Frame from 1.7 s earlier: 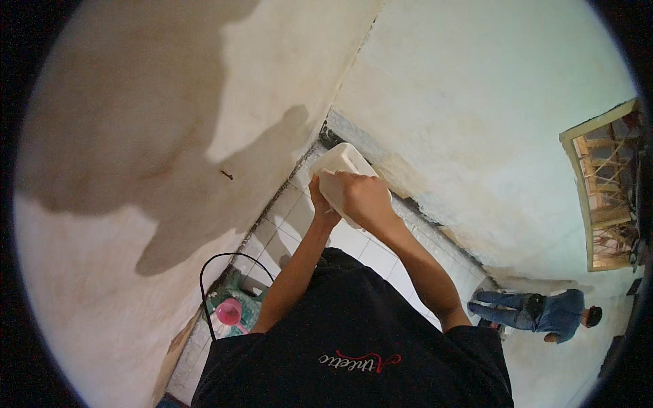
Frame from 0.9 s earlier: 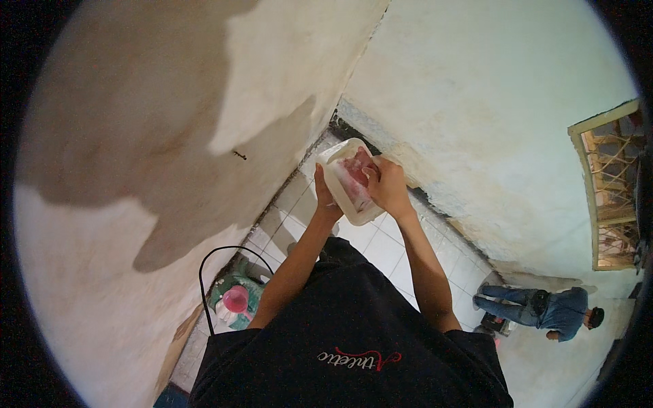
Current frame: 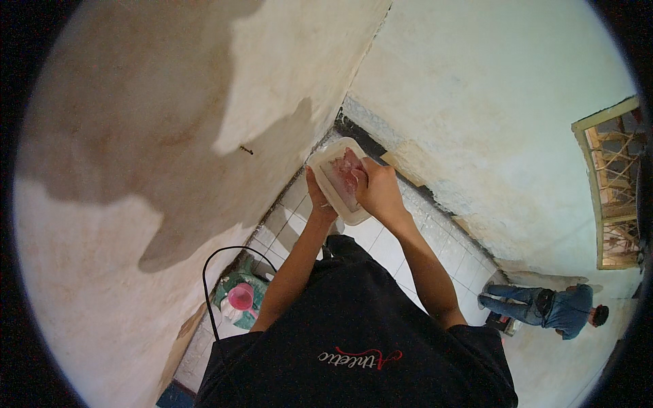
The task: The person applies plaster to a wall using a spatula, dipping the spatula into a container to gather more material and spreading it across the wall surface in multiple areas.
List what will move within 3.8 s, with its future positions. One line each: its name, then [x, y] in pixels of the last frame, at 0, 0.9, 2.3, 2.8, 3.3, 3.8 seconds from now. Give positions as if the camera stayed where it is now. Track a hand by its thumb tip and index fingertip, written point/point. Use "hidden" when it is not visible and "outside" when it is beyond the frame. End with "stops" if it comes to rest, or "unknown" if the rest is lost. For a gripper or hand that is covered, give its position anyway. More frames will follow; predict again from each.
white plastic plaster container: [345, 182] [351, 188] [317, 162] [301, 190] [291, 203] [269, 236]
red plaster spatula: [347, 174] [357, 176] [339, 132] [298, 94] [320, 61] [307, 132]
left hand: [302, 166]/[340, 151] [311, 168]/[348, 157] [274, 146]/[305, 133] [261, 182]/[283, 165] [251, 196]/[271, 178] [228, 234]/[259, 205]
right hand: [357, 173]/[360, 173] [365, 172]/[367, 171] [355, 126]/[343, 126] [302, 85]/[300, 90] [341, 61]/[334, 61] [318, 120]/[306, 133]

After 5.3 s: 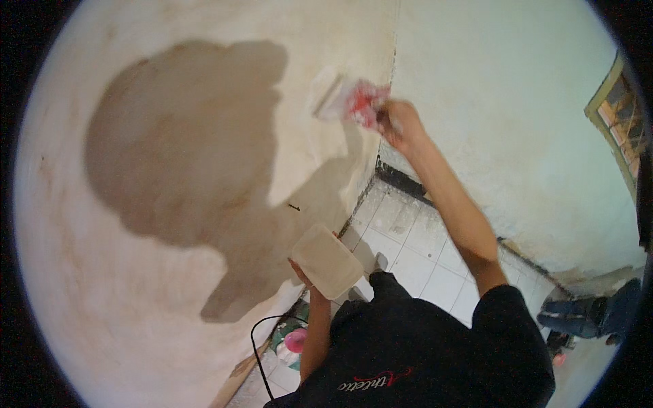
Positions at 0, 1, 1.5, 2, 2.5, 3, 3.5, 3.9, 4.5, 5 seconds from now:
white plastic plaster container: [326, 262] [326, 273] [324, 285] [325, 278] [324, 280] [323, 281] [316, 284] [321, 281] [311, 291] [297, 316]
red plaster spatula: [352, 102] [348, 99] [324, 162] [348, 102] [327, 174] [356, 128] [352, 207] [346, 197] [328, 192] [341, 213]
left hand: [289, 260]/[319, 235] [287, 271]/[314, 247] [284, 283]/[313, 258] [290, 277]/[319, 251] unknown
right hand: [373, 103]/[365, 102] [372, 106]/[366, 102] [329, 149]/[327, 152] [371, 108]/[362, 105] [332, 167]/[331, 173] [372, 135]/[367, 135] [355, 200]/[350, 210] [345, 196]/[344, 198] [326, 202]/[328, 194] [340, 218]/[340, 217]

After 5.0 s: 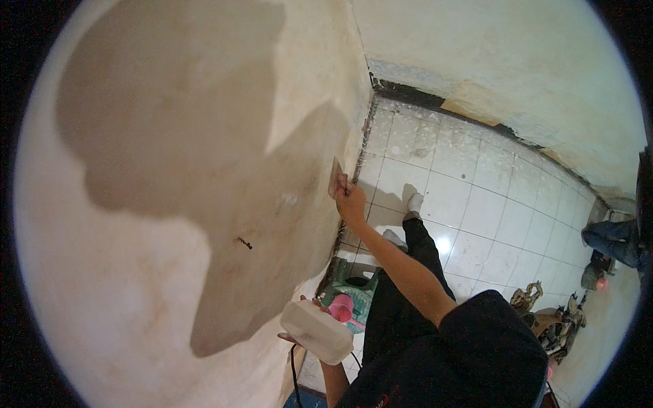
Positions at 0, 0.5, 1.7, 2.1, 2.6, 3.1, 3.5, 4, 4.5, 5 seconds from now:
white plastic plaster container: [316, 331] [325, 329] [325, 329] [323, 346] [325, 331] [327, 330] [327, 327] stops
red plaster spatula: [338, 180] [288, 214] [270, 77] [150, 302] [97, 254] [250, 29] [138, 286] [273, 125] hidden [284, 156]
right hand: [338, 187]/[338, 184] [290, 234]/[288, 222] [273, 128]/[270, 115] [200, 288]/[162, 263] [147, 304]/[116, 283] [256, 58]/[252, 42] [179, 315]/[153, 300] [274, 117]/[276, 122] unknown

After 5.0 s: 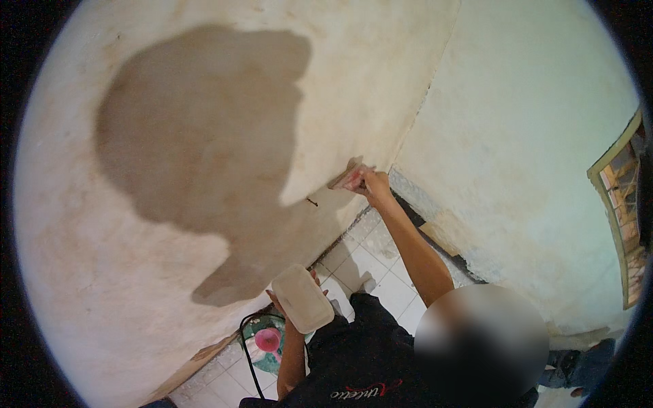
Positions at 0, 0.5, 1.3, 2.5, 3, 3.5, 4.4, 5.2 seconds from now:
white plastic plaster container: [302, 299] [306, 298] [302, 299] [305, 298] [304, 299] [304, 301] [311, 286] [347, 253]
red plaster spatula: [352, 177] [353, 109] [298, 147] [299, 89] [365, 195] [352, 171] [370, 192] [397, 93]
left hand: [266, 293]/[300, 271] [274, 289]/[308, 270] [266, 293]/[300, 271] [272, 289]/[306, 270] [267, 292]/[303, 272] [269, 291]/[305, 274] [276, 276]/[312, 257] [315, 236]/[355, 224]
right hand: [363, 169]/[357, 173] [378, 91]/[364, 97] [318, 126]/[310, 126] [325, 71]/[310, 79] [369, 191]/[365, 190] [364, 164]/[359, 166] [376, 181]/[372, 186] [418, 90]/[409, 89]

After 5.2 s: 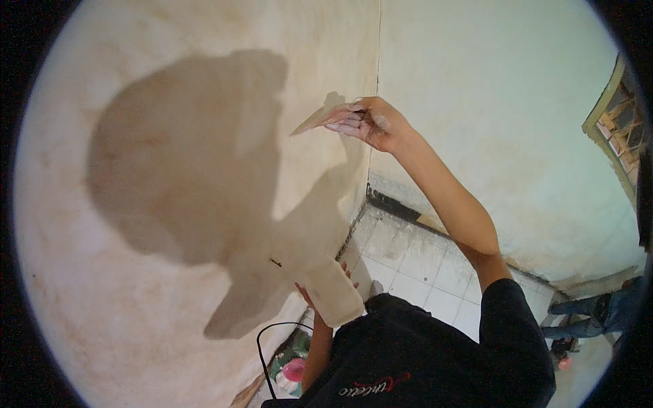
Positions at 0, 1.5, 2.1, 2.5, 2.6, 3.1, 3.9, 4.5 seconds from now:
white plastic plaster container: [332, 294] [310, 295] [323, 300] [349, 279] [351, 276] [366, 273] [368, 230] [361, 193]
red plaster spatula: [326, 117] outside [251, 55] [364, 250] [359, 273] [366, 264] [383, 220] [388, 154]
left hand: [295, 285]/[332, 262] [273, 296]/[303, 268] [283, 295]/[310, 272] [303, 273]/[333, 253] [304, 271]/[334, 250] [321, 263]/[358, 241] [326, 224]/[355, 205] [325, 189]/[343, 174]
right hand: [351, 105]/[339, 108] [257, 0]/outside [257, 79]/[250, 64] [383, 239]/[380, 221] [377, 260]/[374, 244] [378, 256]/[376, 248] [395, 211]/[389, 207] [399, 151]/[392, 151]

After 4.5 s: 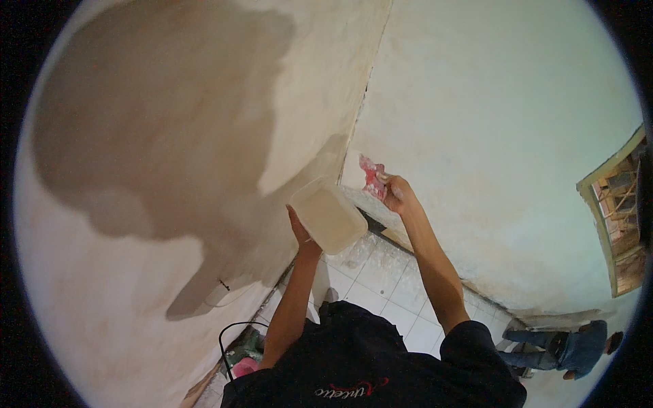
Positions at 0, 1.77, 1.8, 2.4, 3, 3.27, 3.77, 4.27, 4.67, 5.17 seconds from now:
white plastic plaster container: [328, 216] [307, 277] [307, 276] [321, 262] [337, 250] [321, 263] [312, 275] [322, 265] [319, 268] [307, 268]
red plaster spatula: [364, 175] [339, 150] [341, 146] [343, 60] outside [388, 82] [333, 131] [350, 10] outside outside
left hand: [287, 207]/[310, 192] [266, 270]/[300, 247] [267, 268]/[301, 245] [283, 249]/[319, 230] [298, 235]/[331, 222] [278, 251]/[307, 236] [270, 266]/[293, 251] [286, 245]/[313, 237] [284, 245]/[311, 238] [272, 247]/[299, 238]
right hand: [377, 174]/[369, 172] [342, 146]/[341, 149] [344, 141]/[344, 145] [353, 37]/[360, 48] outside [404, 81]/[396, 88] [343, 114]/[343, 122] outside outside outside

